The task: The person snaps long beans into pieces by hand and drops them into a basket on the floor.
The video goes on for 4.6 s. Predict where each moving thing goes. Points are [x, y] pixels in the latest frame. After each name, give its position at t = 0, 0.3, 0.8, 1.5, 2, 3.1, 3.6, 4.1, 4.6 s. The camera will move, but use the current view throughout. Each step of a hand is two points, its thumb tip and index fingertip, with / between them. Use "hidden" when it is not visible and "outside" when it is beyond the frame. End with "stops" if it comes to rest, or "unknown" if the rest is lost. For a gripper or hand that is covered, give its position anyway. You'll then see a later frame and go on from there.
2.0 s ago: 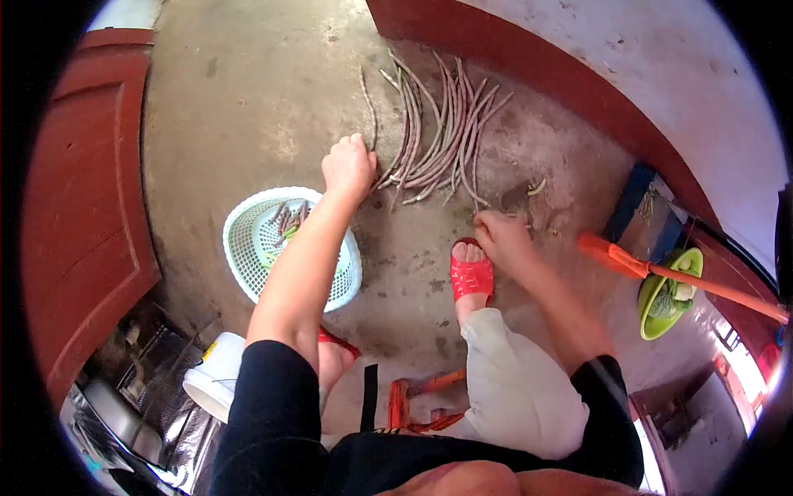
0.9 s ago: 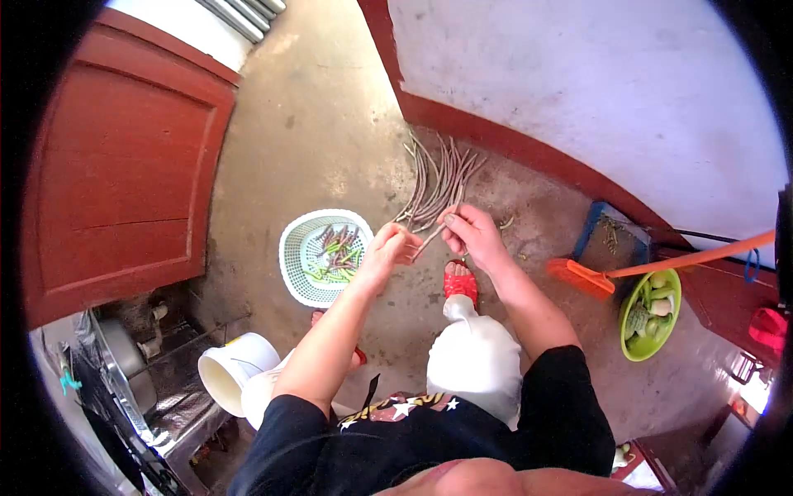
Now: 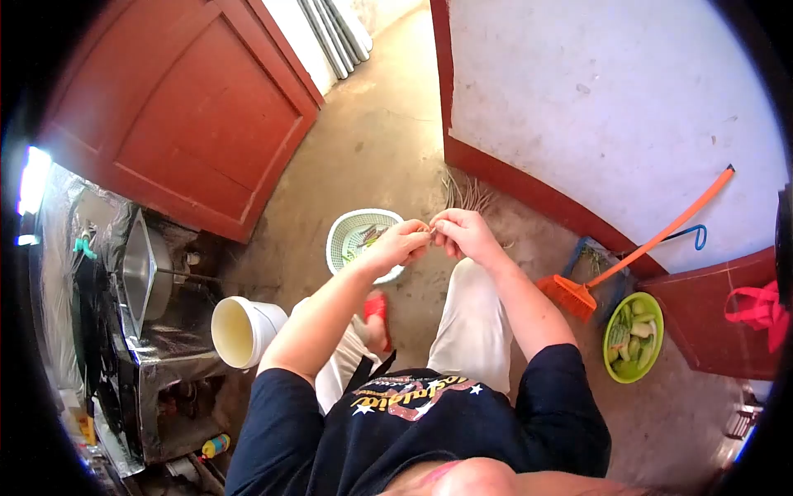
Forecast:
purple long bean: [430, 229] [425, 206] [433, 225] [457, 238] hidden hidden hidden hidden hidden
purple long bean: hidden hidden hidden [457, 210] [454, 222] [461, 218] [458, 225] [450, 234] [446, 239]
left hand: [427, 234]/[431, 240] [423, 209]/[423, 218] [438, 221]/[438, 222] [457, 233]/[459, 234] [447, 223]/[452, 223] [449, 227]/[448, 233] [450, 230]/[450, 236] [446, 234]/[447, 239] [447, 243]/[444, 249]
right hand: [439, 227]/[436, 231] [431, 201]/[433, 205] [487, 235]/[490, 235] [462, 241]/[464, 243] [476, 249]/[479, 246] [470, 212]/[464, 213] [467, 221]/[462, 221] [457, 230]/[453, 231] [467, 243]/[470, 247]

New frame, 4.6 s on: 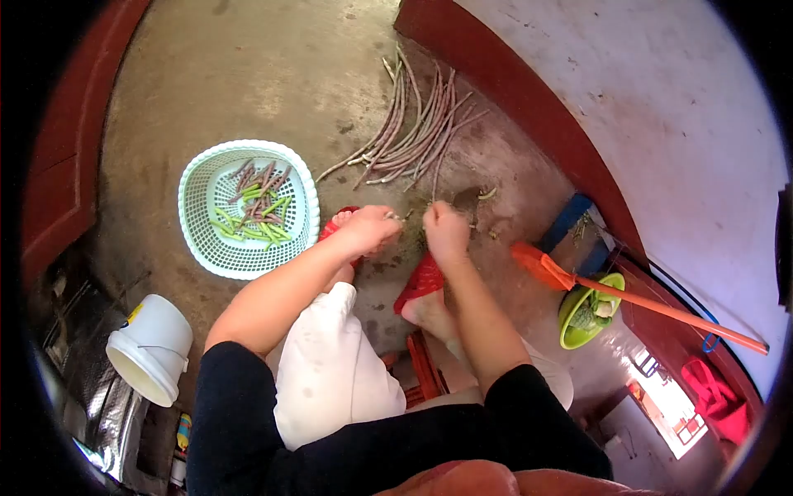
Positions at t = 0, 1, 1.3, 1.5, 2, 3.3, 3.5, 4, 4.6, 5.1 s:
purple long bean: [362, 151] [407, 161] [433, 171] [427, 175] [436, 199] [406, 221] hidden hidden hidden hidden
purple long bean: hidden hidden hidden hidden hidden hidden [394, 120] [395, 128] [392, 160] [442, 167]
left hand: [397, 226]/[391, 231] [382, 178]/[394, 178] [398, 208]/[402, 214] [378, 202]/[382, 205] [367, 181]/[375, 185] [389, 197]/[381, 197] [377, 165]/[372, 158] [385, 164]/[377, 167] [396, 166]/[395, 172] [387, 199]/[391, 206]
right hand: [429, 211]/[433, 213] [405, 169]/[405, 167] [437, 175]/[431, 170] [444, 168]/[434, 167] [454, 197]/[447, 192] [409, 227]/[412, 225] [451, 219]/[456, 213] [409, 212]/[409, 204] [405, 216]/[398, 214] [449, 160]/[436, 163]

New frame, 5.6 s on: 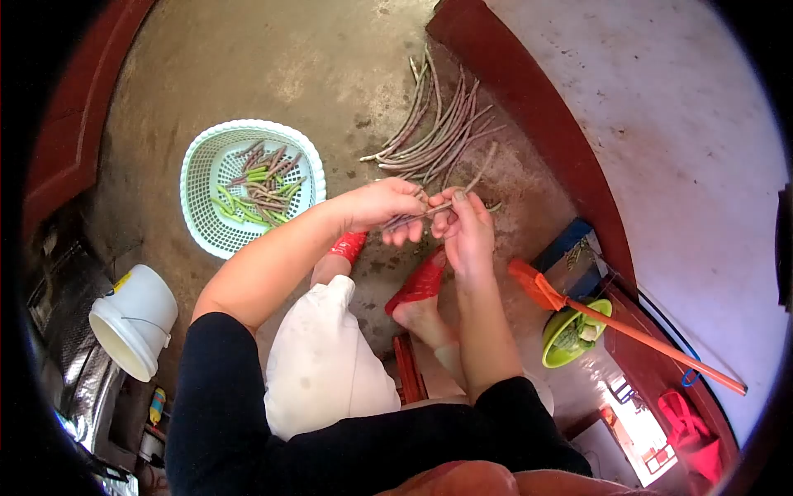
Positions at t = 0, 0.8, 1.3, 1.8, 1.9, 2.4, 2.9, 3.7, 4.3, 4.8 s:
purple long bean: [454, 201] [445, 191] [423, 210] [415, 214] [413, 212] hidden hidden hidden hidden hidden
purple long bean: hidden [460, 156] [460, 156] [460, 156] [460, 156] [460, 156] [452, 166] [461, 197] [461, 206] [452, 218]
left hand: [421, 210]/[425, 220] [426, 212]/[422, 215] [403, 191]/[402, 196] [412, 215]/[405, 221] [410, 208]/[404, 215] [381, 185]/[380, 182] [293, 179]/[291, 163] [412, 212]/[411, 211] [432, 218]/[430, 225] [415, 189]/[418, 197]
right hand: [462, 193]/[450, 194] [447, 196]/[443, 193] [445, 209]/[439, 203] [423, 216]/[425, 212] [421, 219]/[422, 212] [436, 221]/[437, 213] [437, 213]/[442, 220] [480, 189]/[470, 186] [471, 202]/[463, 200] [472, 212]/[468, 207]

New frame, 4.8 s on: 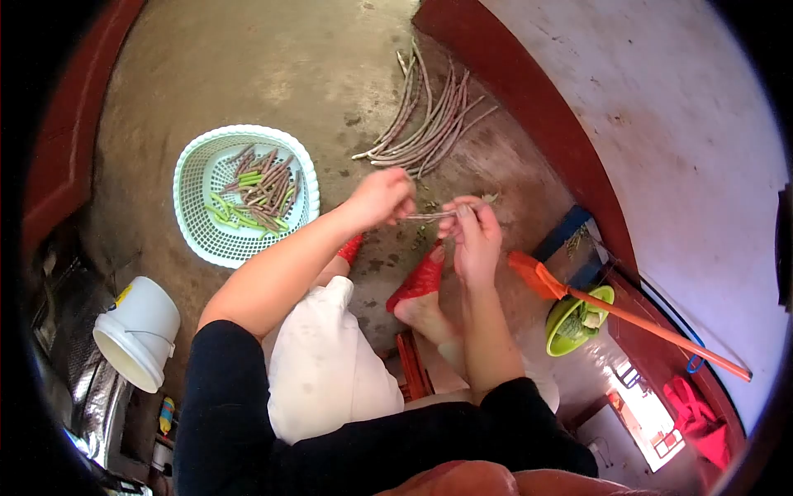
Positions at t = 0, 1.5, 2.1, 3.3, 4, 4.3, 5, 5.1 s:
purple long bean: [440, 143] [441, 144] [429, 202] [440, 207] [420, 219] [396, 222] hidden hidden
purple long bean: [461, 134] [461, 134] [461, 134] [461, 134] [461, 134] [461, 134] [466, 166] [477, 175]
left hand: [408, 185]/[411, 193] [396, 192]/[393, 194] [411, 207]/[415, 208] [425, 212]/[425, 213] [420, 226]/[417, 228] [403, 219]/[402, 220] [399, 177]/[394, 175] [418, 187]/[414, 178]
right hand: [467, 206]/[463, 201] [417, 176]/[424, 179] [441, 201]/[432, 202] [452, 197]/[445, 192] [424, 219]/[423, 224] [436, 218]/[441, 207] [493, 143]/[497, 143] [497, 155]/[498, 155]

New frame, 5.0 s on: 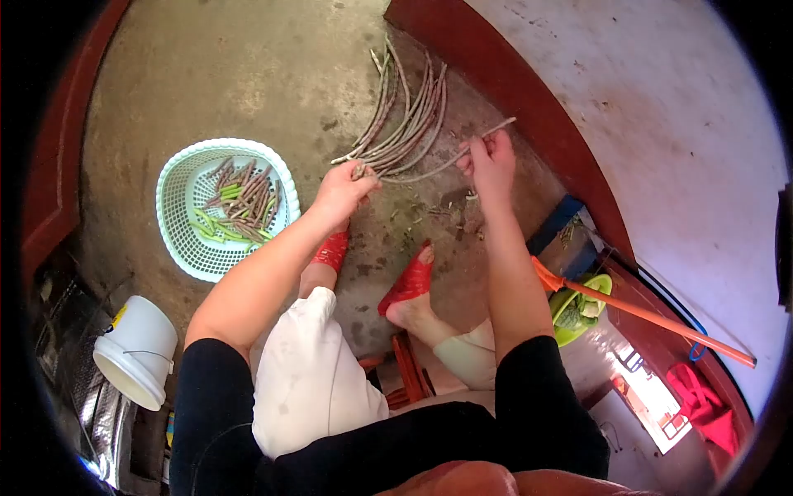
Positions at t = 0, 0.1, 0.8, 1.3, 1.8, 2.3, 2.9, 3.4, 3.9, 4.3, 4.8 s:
purple long bean: [446, 165] [457, 173] [437, 198] [424, 212] [426, 205] [422, 202] [404, 219] [405, 229] hidden hidden hidden
purple long bean: hidden hidden [431, 137] [431, 137] [431, 137] [431, 137] [431, 137] [431, 137] [431, 137] [432, 142] [456, 193]
left hand: [378, 180]/[374, 178] [397, 189]/[393, 180] [388, 219]/[383, 223] [394, 215]/[396, 223] [391, 221]/[383, 225] [403, 218]/[399, 222] [387, 220]/[381, 226] [401, 230]/[401, 235] [387, 206]/[391, 218] [276, 196]/[267, 179] [400, 210]/[404, 181]
right hand: [475, 138]/[479, 137] [479, 150]/[481, 150] [453, 183]/[442, 187] [448, 192]/[435, 196] [445, 195]/[434, 196] [430, 196]/[419, 196] [415, 215]/[414, 206] [411, 220]/[409, 220] [404, 216]/[411, 216] [423, 156]/[435, 164] [458, 187]/[459, 187]

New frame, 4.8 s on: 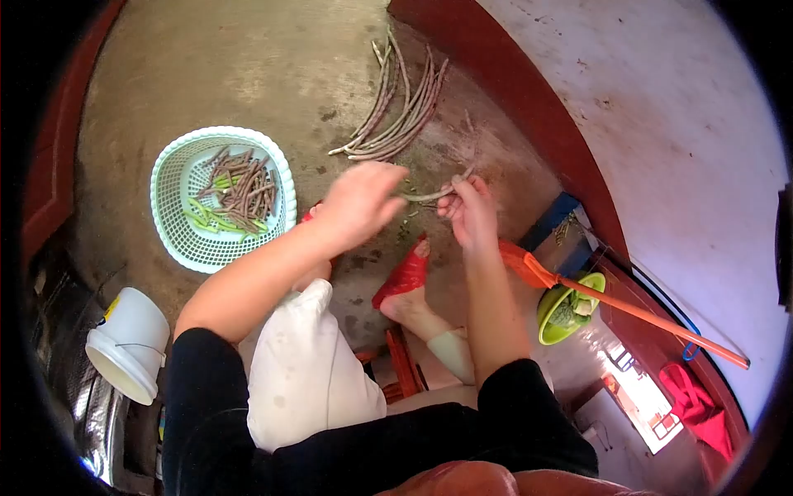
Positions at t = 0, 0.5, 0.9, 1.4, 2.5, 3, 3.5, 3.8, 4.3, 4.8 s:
purple long bean: [456, 186] [455, 183] [441, 194] [447, 203] [392, 233] hidden hidden hidden hidden hidden
purple long bean: hidden hidden hidden hidden [417, 129] [417, 129] [420, 178] [427, 190] [408, 187] [404, 180]
left hand: [398, 201]/[404, 172] [386, 208]/[385, 207] [408, 198]/[406, 203] [376, 184]/[372, 190] [389, 232]/[385, 240] [365, 183]/[361, 183] [346, 185]/[347, 188] [369, 197]/[375, 185] [370, 203]/[376, 212] [373, 200]/[381, 210]
right hand: [456, 181]/[458, 181] [454, 181]/[446, 177] [436, 193]/[431, 190] [447, 199]/[441, 197] [396, 226]/[401, 229] [413, 163]/[420, 158] [426, 166]/[431, 170] [427, 185]/[432, 186] [427, 178]/[415, 179] [426, 169]/[416, 170]

